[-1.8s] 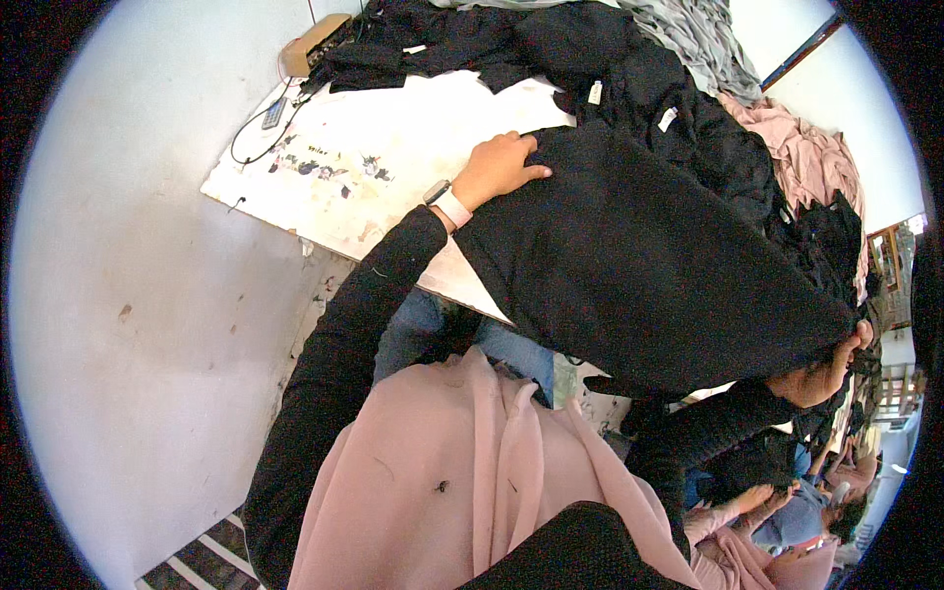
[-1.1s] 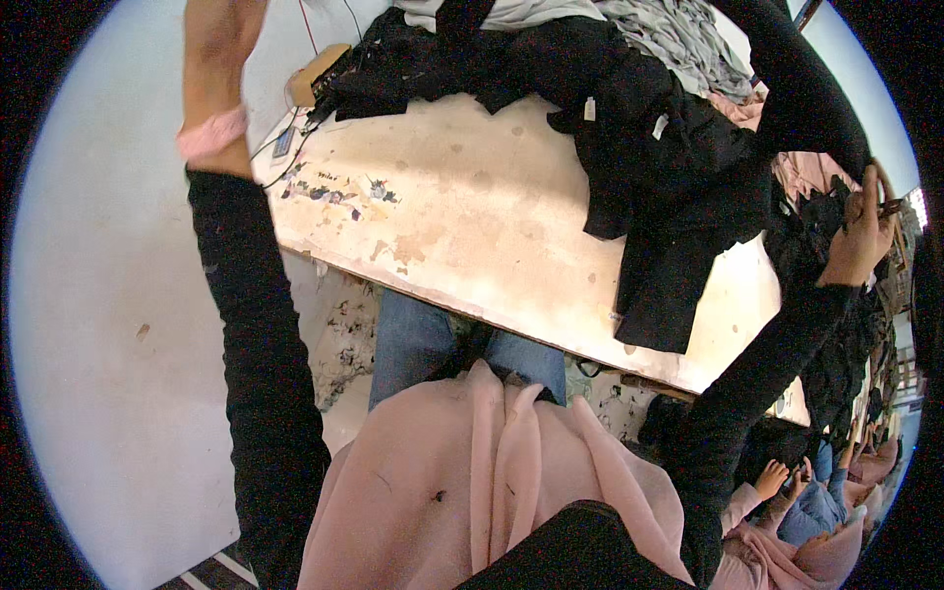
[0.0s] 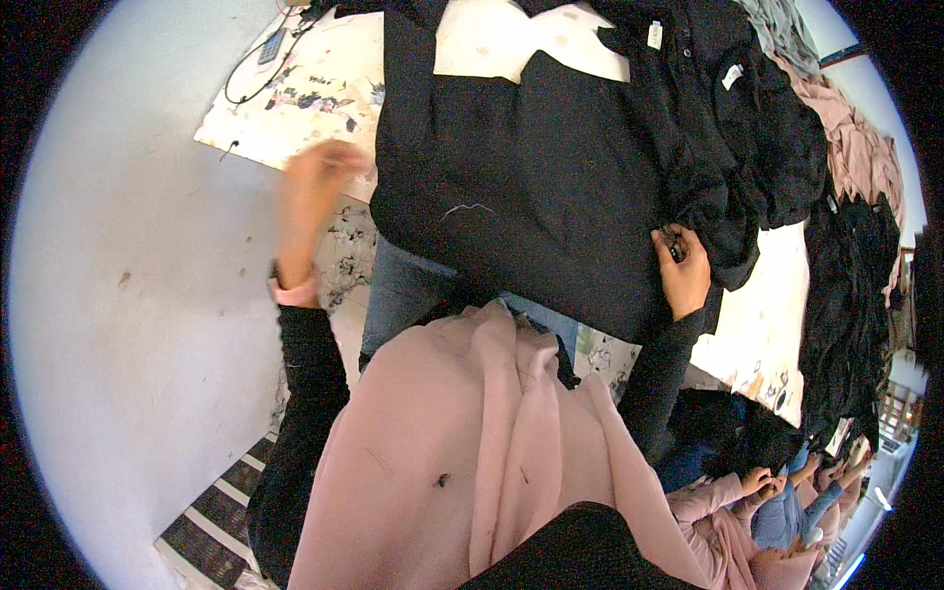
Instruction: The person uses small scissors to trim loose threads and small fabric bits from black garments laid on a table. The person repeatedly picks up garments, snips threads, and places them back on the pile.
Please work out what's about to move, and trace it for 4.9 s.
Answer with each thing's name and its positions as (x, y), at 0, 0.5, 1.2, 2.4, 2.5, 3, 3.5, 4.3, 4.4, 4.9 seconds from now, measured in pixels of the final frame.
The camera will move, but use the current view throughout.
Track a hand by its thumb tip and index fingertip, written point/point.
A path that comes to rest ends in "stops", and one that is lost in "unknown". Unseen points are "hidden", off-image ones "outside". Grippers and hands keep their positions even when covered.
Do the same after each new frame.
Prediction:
black button-up shirt: (531, 184) (530, 168) (546, 172) (544, 182) (532, 187) (563, 184) (554, 182) (565, 237) (567, 226) (589, 205)
small black thread snips: (674, 245) (628, 255) (597, 272) (635, 270) (629, 261) (630, 255) (607, 262) (612, 269) (650, 280) (716, 249)
left hand: (359, 156)/(361, 157) (569, 275)/(576, 247) (570, 282)/(586, 224) (425, 198)/(440, 180) (433, 144)/(434, 125) (532, 181)/(534, 163) (527, 216)/(518, 176) (542, 203)/(574, 207) (544, 210)/(548, 201) (597, 255)/(636, 184)
right hand: (654, 232)/(668, 228) (604, 254)/(624, 235) (590, 269)/(607, 275) (614, 253)/(630, 249) (607, 248)/(621, 250) (609, 235)/(600, 225) (579, 233)/(587, 226) (571, 248)/(583, 234) (598, 252)/(603, 246) (700, 225)/(667, 203)

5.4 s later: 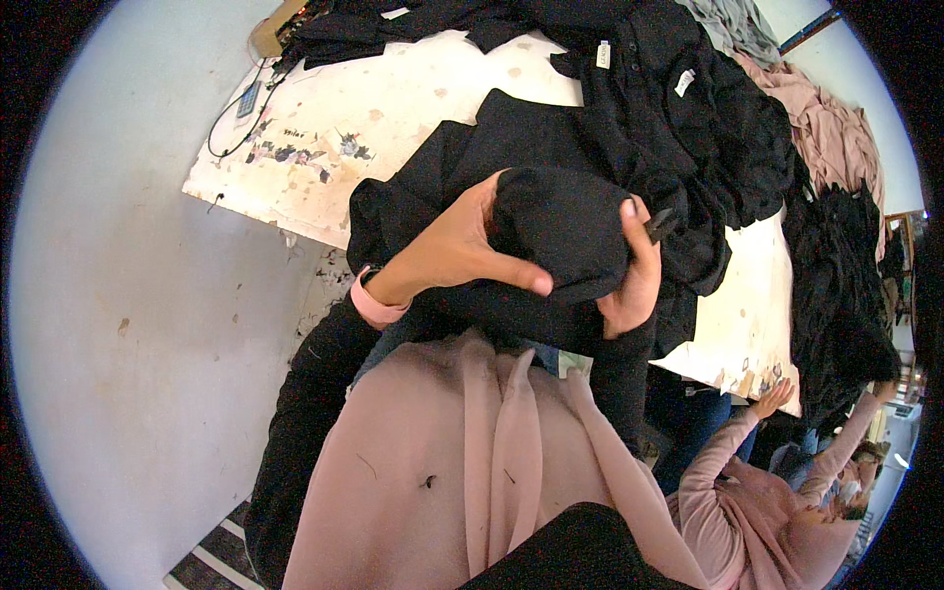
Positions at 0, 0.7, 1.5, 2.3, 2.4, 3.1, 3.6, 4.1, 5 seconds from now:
black button-up shirt: (538, 229) (523, 211) (533, 226) (513, 217) (513, 215) (510, 223) (518, 219) stops
small black thread snips: (658, 226) (573, 250) (605, 220) (553, 279) (504, 307) (564, 251) (593, 240) (587, 244) (718, 227)
left hand: (547, 287)/(552, 192) (533, 254)/(536, 180) (503, 289)/(498, 177) (447, 200)/(450, 184) (463, 189)/(469, 162) (464, 202)/(494, 147) (468, 211)/(478, 141) (475, 218)/(480, 144) (443, 205)/(443, 165)
right hand: (629, 206)/(607, 191) (561, 260)/(577, 234) (588, 218)/(603, 208) (564, 265)/(553, 237) (538, 282)/(516, 254) (529, 245)/(535, 199) (569, 241)/(595, 221) (570, 247)/(593, 235) (694, 213)/(736, 218)

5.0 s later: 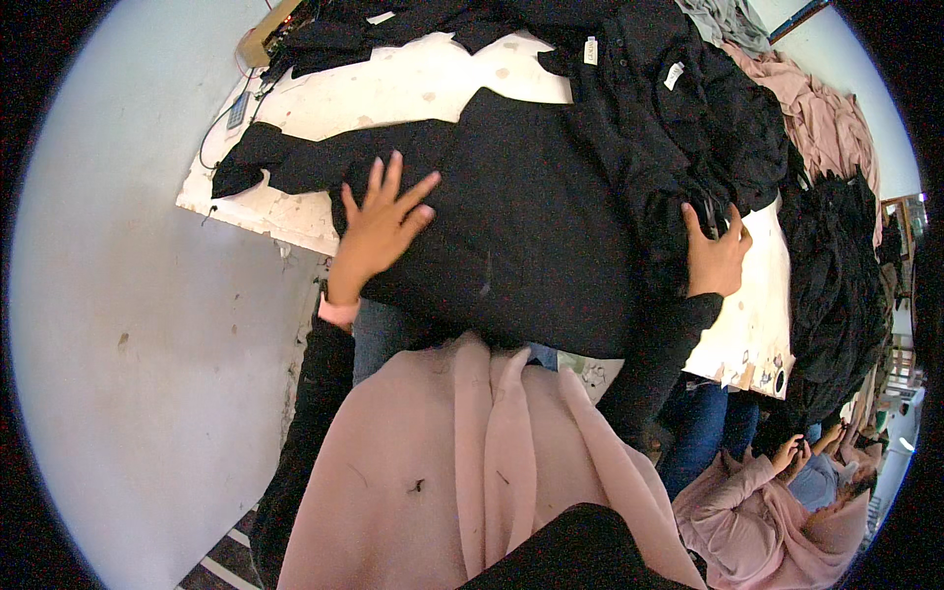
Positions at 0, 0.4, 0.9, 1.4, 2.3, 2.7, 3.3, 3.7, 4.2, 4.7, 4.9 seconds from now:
black button-up shirt: (509, 221) (495, 209) (465, 189) (466, 197) (467, 242) (457, 219) (455, 213) (435, 222) (417, 201) (423, 214) (430, 217)
small black thread snips: (712, 220) (760, 210) (549, 183) (590, 172) (689, 320) (677, 215) (623, 257) (818, 292) (575, 239) (521, 297) (500, 320)
left hand: (434, 209)/(433, 169) (372, 184)/(357, 148) (560, 260)/(557, 209) (462, 230)/(468, 193) (634, 258)/(641, 210) (544, 366)/(598, 318) (519, 347)/(559, 344) (367, 198)/(378, 169) (468, 216)/(479, 187) (389, 190)/(433, 179) (418, 184)/(447, 174)
right hand: (688, 207)/(731, 210) (748, 210)/(762, 207) (545, 187)/(558, 146) (573, 176)/(580, 143) (641, 337)/(648, 313) (629, 231)/(640, 193) (606, 272)/(610, 242) (814, 268)/(821, 272) (523, 243)/(554, 158) (489, 300)/(461, 288) (469, 298)/(470, 275)

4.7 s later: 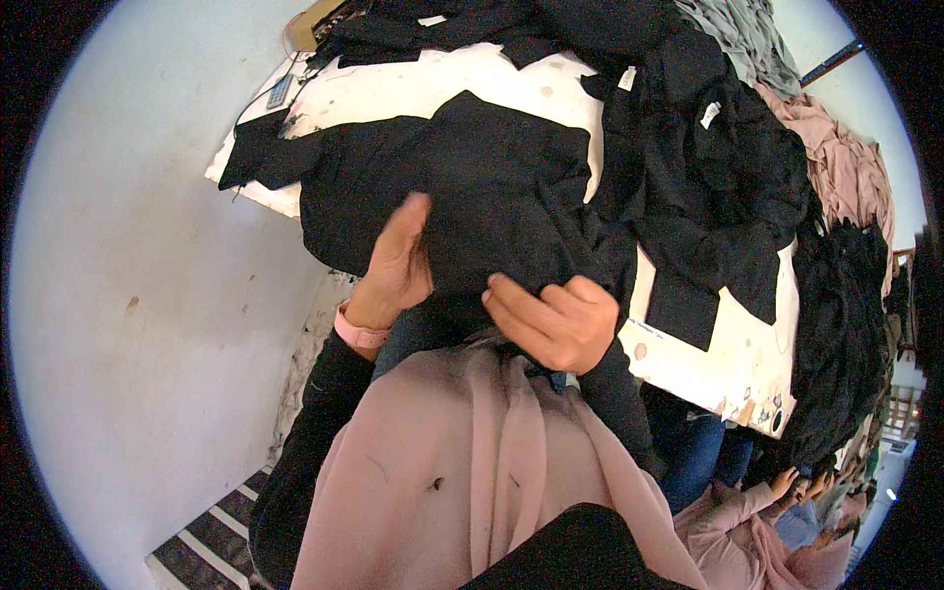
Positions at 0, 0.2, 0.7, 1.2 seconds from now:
small black thread snips: (552, 313) (529, 332) (569, 288) (619, 243)
left hand: (435, 193)/(476, 188) (463, 191)/(489, 185) (481, 261)/(510, 167) (483, 260)/(510, 157)
right hand: (518, 312)/(494, 297) (501, 308)/(506, 286) (554, 275)/(553, 257) (607, 250)/(627, 232)

